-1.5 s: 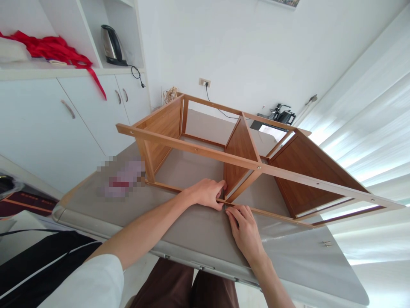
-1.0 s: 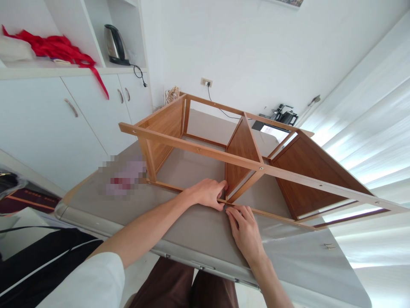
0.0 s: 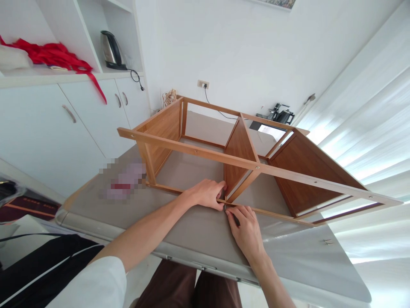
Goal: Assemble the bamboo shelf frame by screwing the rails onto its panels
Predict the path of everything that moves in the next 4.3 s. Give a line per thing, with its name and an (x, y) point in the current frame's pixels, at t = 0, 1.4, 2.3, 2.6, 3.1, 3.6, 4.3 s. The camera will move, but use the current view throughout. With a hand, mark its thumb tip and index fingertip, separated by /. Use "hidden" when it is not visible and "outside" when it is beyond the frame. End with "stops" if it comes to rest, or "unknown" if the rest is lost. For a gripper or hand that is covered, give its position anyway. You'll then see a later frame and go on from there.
small dark hex key: (233, 215) (233, 215) (233, 214) (234, 217) (237, 216) (242, 215) (235, 214)

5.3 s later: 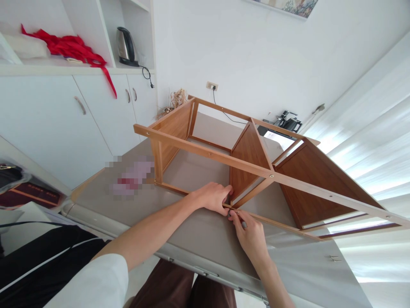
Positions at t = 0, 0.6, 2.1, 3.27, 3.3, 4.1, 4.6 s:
small dark hex key: (239, 219) (240, 222) (244, 222) (231, 211) (231, 211) (241, 221) (240, 226)
right hand: (234, 214)/(229, 217) (237, 220)/(235, 218) (243, 221)/(239, 219) (238, 221)/(225, 217) (238, 221)/(225, 217) (240, 220)/(236, 216) (238, 222)/(233, 222)

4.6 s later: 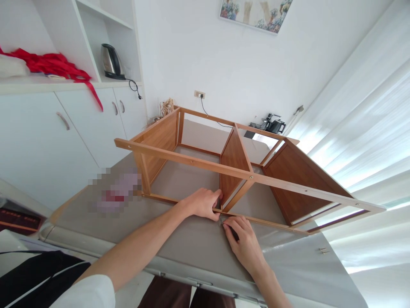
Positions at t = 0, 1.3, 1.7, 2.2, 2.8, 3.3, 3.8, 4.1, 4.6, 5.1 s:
small dark hex key: (231, 229) (224, 220) (224, 219) (223, 217) (222, 218) (223, 219) (229, 226) (229, 227) (226, 224) (224, 220)

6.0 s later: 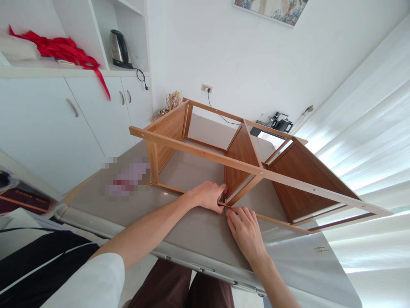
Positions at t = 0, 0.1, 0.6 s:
small dark hex key: (228, 211) (228, 211) (234, 219)

